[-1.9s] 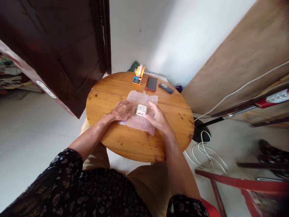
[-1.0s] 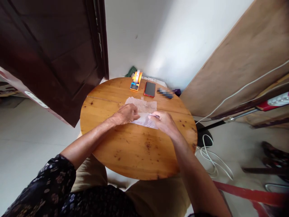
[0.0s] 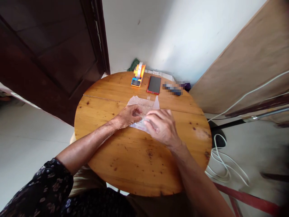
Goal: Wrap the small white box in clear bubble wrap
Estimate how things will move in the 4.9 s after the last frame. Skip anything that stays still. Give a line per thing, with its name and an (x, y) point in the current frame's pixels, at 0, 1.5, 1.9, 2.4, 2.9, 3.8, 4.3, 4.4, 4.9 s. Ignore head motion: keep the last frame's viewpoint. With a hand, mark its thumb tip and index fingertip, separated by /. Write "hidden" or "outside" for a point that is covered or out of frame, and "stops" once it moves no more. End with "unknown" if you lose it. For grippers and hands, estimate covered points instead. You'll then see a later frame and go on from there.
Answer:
clear bubble wrap sheet: (143, 112) (138, 112) (142, 111) (144, 112) (150, 116) (151, 116) (152, 117) (152, 117) (148, 114)
left hand: (141, 118)/(141, 114) (128, 116)/(126, 117) (139, 116)/(135, 115) (143, 120)/(145, 119) (144, 123)/(147, 122) (144, 124)/(151, 123) stops
right hand: (145, 119)/(146, 121) (139, 124)/(136, 121) (139, 124)/(137, 120) (140, 125)/(143, 117) (152, 123)/(151, 118) (153, 121)/(152, 119) (155, 125)/(163, 117) (156, 125)/(163, 114) (151, 119)/(157, 109)

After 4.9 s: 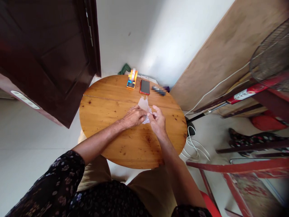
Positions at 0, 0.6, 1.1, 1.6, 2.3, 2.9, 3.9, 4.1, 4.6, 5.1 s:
clear bubble wrap sheet: (144, 110) (144, 109) (143, 109) (143, 110) (144, 108) (144, 109) (141, 119) (142, 116) (140, 115) (138, 115)
left hand: (143, 117)/(146, 118) (143, 117)/(147, 105) (143, 114)/(142, 112) (141, 117)/(144, 113) (141, 117)/(146, 115) (140, 115)/(138, 111) (138, 122)/(142, 116) (140, 118)/(140, 115) (142, 117)/(142, 111) (142, 115)/(142, 112)
right hand: (148, 113)/(151, 105) (146, 113)/(145, 108) (143, 119)/(143, 106) (148, 112)/(147, 103) (141, 106)/(143, 104) (144, 109)/(143, 108) (144, 121)/(141, 117) (144, 118)/(142, 116) (143, 112)/(141, 114) (142, 116)/(140, 113)

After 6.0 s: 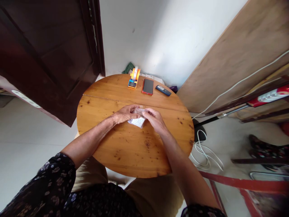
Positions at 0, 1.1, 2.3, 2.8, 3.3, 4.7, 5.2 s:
left hand: (141, 117)/(141, 108) (141, 115)/(140, 109) (137, 112)/(138, 107) (136, 113)/(137, 108) (135, 113)/(136, 109) (138, 113)/(136, 107) (136, 111)/(136, 106)
right hand: (142, 112)/(142, 114) (143, 110)/(144, 116) (141, 112)/(137, 113) (140, 114)/(137, 114) (137, 118)/(135, 117) (137, 118)/(137, 119) (139, 119)/(139, 113)

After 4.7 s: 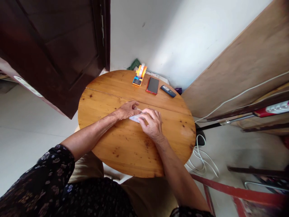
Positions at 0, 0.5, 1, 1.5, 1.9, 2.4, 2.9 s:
left hand: (140, 112)/(139, 106) (138, 109)/(139, 105) (133, 105)/(135, 103) (138, 107)/(138, 105) (137, 107)/(137, 107) (138, 111)/(139, 107) (141, 115)/(142, 109)
right hand: (139, 117)/(139, 117) (142, 118)/(142, 112) (144, 117)/(146, 106) (141, 119)/(145, 104) (145, 117)/(146, 109) (144, 116)/(145, 113) (150, 112)/(148, 114)

